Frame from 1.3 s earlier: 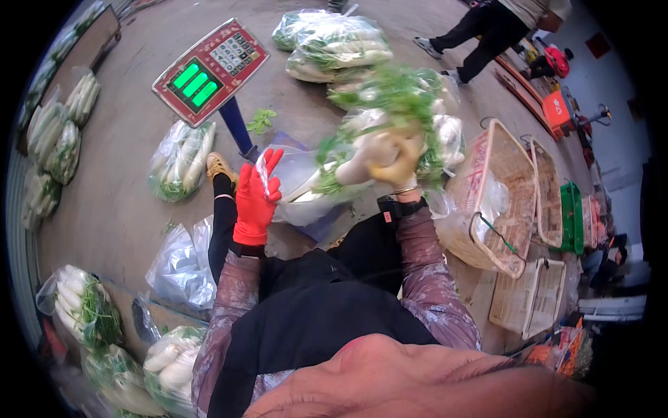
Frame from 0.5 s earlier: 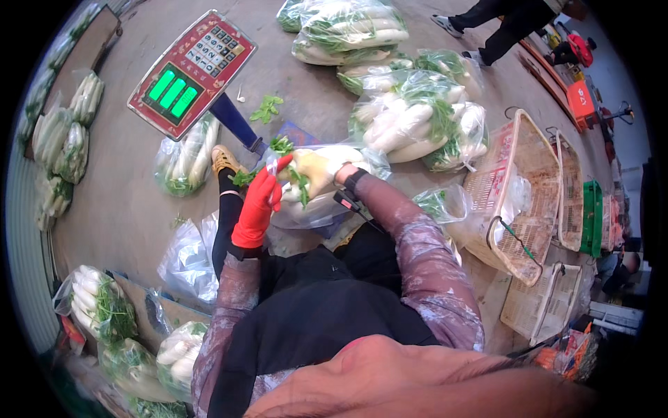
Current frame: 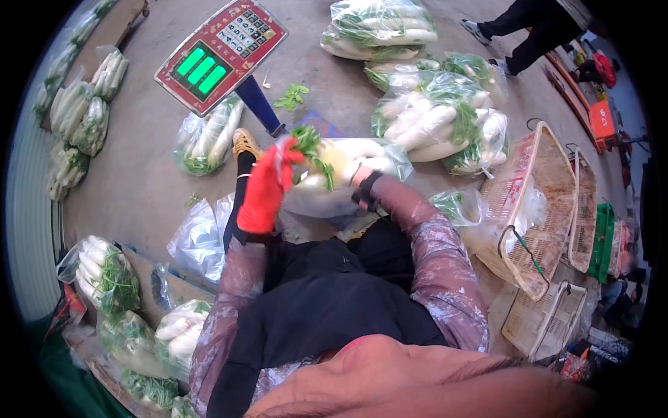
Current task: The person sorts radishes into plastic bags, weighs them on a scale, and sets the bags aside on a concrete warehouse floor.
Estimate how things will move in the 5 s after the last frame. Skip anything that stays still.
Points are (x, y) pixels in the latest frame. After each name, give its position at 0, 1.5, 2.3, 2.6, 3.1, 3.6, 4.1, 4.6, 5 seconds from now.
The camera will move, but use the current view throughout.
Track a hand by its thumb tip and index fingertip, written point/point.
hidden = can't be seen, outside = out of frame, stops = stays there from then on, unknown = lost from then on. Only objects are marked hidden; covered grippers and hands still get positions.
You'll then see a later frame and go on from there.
clear plastic bag of radishes: (339, 182) (315, 181) (306, 165) (313, 164) (328, 164) (336, 174) (333, 172) (328, 181) (325, 177)
left hand: (271, 147)/(292, 141) (231, 150)/(251, 139) (211, 167)/(225, 154) (320, 165)/(321, 153) (358, 182)/(359, 176) (325, 203)/(321, 193) (339, 206)/(325, 190) (254, 159)/(263, 151) (226, 134)/(247, 114)
right hand: (313, 179)/(303, 159) (344, 166)/(342, 164) (379, 74)/(381, 70) (379, 109)/(381, 92) (403, 151)/(405, 150) (408, 186)/(409, 176) (412, 164)/(412, 165) (418, 134)/(420, 131) (411, 87)/(411, 79)

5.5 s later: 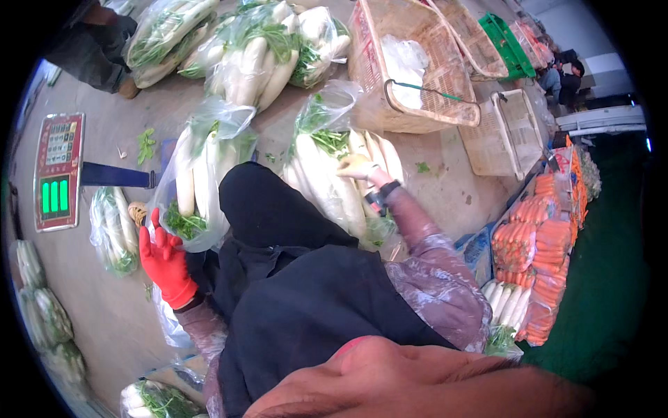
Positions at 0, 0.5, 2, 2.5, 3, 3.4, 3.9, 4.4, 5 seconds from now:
clear plastic bag of radishes: (201, 176) (210, 165) (208, 172) (192, 186) (177, 208) (168, 183) (176, 181) (187, 174) (182, 183)
pair of leafy white radishes: (326, 178) (309, 169) (455, 187) (348, 78) (182, 109) (197, 139) (195, 172) (211, 159) hidden
left hand: (143, 231)/(155, 209) (150, 225)/(163, 208) (160, 196)/(171, 181) (143, 214)/(155, 187) (124, 229)/(136, 198) (123, 214)/(137, 185) (137, 225)/(149, 200) (142, 229)/(150, 204) (110, 218)/(124, 195)
right hand: (337, 168)/(343, 162) (294, 161)/(315, 139) (499, 192)/(503, 178) unknown

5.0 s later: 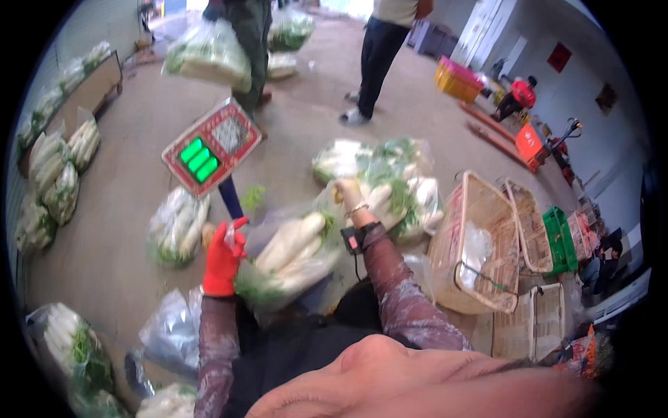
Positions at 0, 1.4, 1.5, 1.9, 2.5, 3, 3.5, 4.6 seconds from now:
clear plastic bag of radishes: (290, 254) (301, 257) (302, 254) (300, 242) (292, 259) (304, 250) (304, 256) (294, 268)
left hand: (224, 226)/(245, 222) (278, 280)/(258, 278) (259, 290)/(232, 291) (232, 283)/(221, 275) (290, 286)/(288, 284) (280, 280)/(278, 265) (246, 300)/(234, 298) (225, 269)/(234, 259)
right hand: (338, 184)/(332, 192) (365, 202)/(350, 206) (365, 197)/(352, 200) (340, 172)/(331, 178) (365, 209)/(351, 219) (377, 208)/(364, 214) (382, 204)/(364, 204) (301, 198)/(301, 196)

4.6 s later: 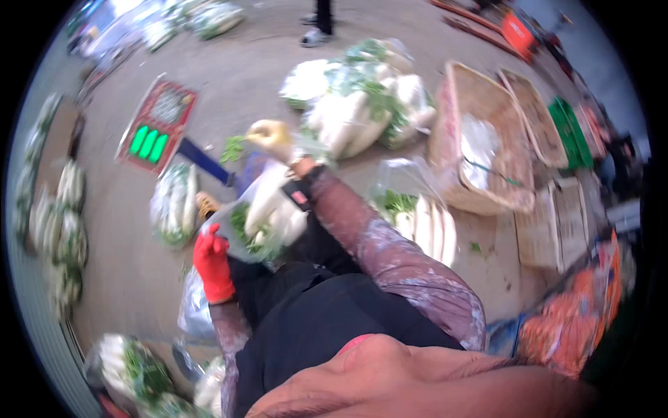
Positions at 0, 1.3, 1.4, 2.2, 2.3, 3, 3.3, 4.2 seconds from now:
clear plastic bag of radishes: (269, 209) (281, 201) (281, 201) (279, 206) (276, 212) (255, 229) (248, 220) (256, 218)
bunch of leafy white radishes: hidden (404, 239) (405, 237) (440, 241) (448, 241) (300, 150) (258, 187) (273, 206)
left hand: (205, 236)/(211, 223) (201, 223)/(210, 211) (200, 224)/(209, 212) (218, 214)/(227, 203) (214, 216)/(222, 204) (188, 233)/(206, 208) (177, 230)/(196, 202) (198, 232)/(216, 210)
right hand: (250, 136)/(251, 134) (405, 229)/(415, 212) (405, 231)/(416, 212) (434, 250)/(460, 225) (459, 243)/(492, 224) (320, 146)/(314, 120) (277, 196)/(250, 184) (294, 207)/(277, 197)

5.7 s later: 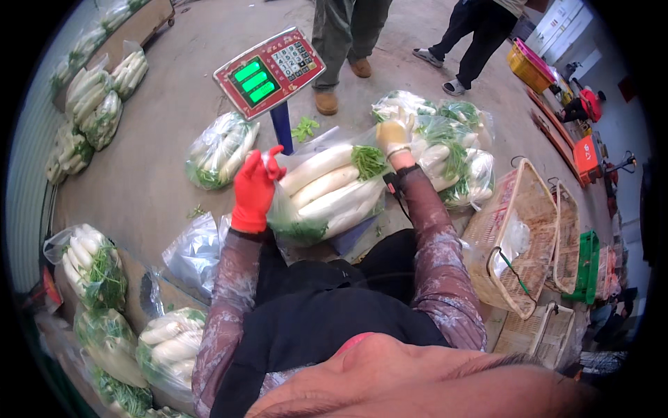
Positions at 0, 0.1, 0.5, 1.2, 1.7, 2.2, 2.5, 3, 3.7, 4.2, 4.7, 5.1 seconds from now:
clear plastic bag of radishes: (329, 191) (338, 191) (330, 190) (346, 190) (343, 192) (346, 190) (343, 195) (340, 191) (325, 198) (334, 194) (339, 192) (342, 205)
single leafy white radish: hidden hidden hidden (411, 288) (411, 288) (414, 285) (443, 333) (438, 234) (330, 189) (331, 189) (335, 189) hidden
left hand: (257, 154)/(281, 147) (280, 165)/(302, 159) (279, 176)/(299, 173) (268, 172)/(284, 173) (273, 174)/(286, 176) (273, 173)/(288, 174) (274, 181)/(290, 179) (272, 184)/(293, 177) (267, 184)/(288, 181) (272, 174)/(303, 178) (294, 137)/(339, 157) (373, 174)/(388, 184)
right hand: (379, 128)/(385, 124) (388, 143)/(393, 144) (418, 191)/(415, 190) (410, 312)/(409, 315) (411, 283)/(419, 286) (420, 286)/(421, 287) (467, 332)/(473, 325) (470, 269)/(493, 237) (344, 180)/(345, 164) (381, 156)/(407, 140) (383, 141)/(378, 154) (366, 212)/(363, 210)

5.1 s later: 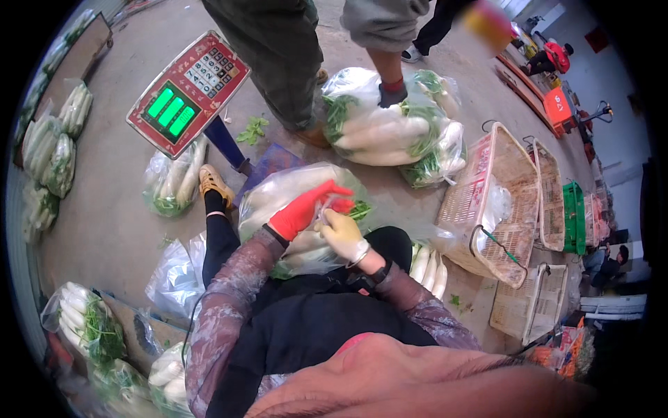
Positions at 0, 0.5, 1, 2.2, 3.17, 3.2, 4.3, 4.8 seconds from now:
clear plastic bag of radishes: (301, 217) (297, 217) (304, 217) (307, 214) (305, 218) (305, 218) (315, 201) (385, 79)
left hand: (327, 178)/(347, 184) (323, 212)/(333, 226) (284, 200)/(290, 195) (305, 188)/(313, 195) (274, 205)/(280, 207) (278, 202)/(285, 206) (326, 180)/(320, 182) (391, 61)/(388, 56)
right hand: (328, 220)/(325, 217) (305, 194)/(292, 216) (321, 210)/(318, 207) (320, 244)/(310, 242) (327, 230)/(326, 228) (328, 232)/(329, 230) (363, 208)/(353, 211) (407, 124)/(400, 119)

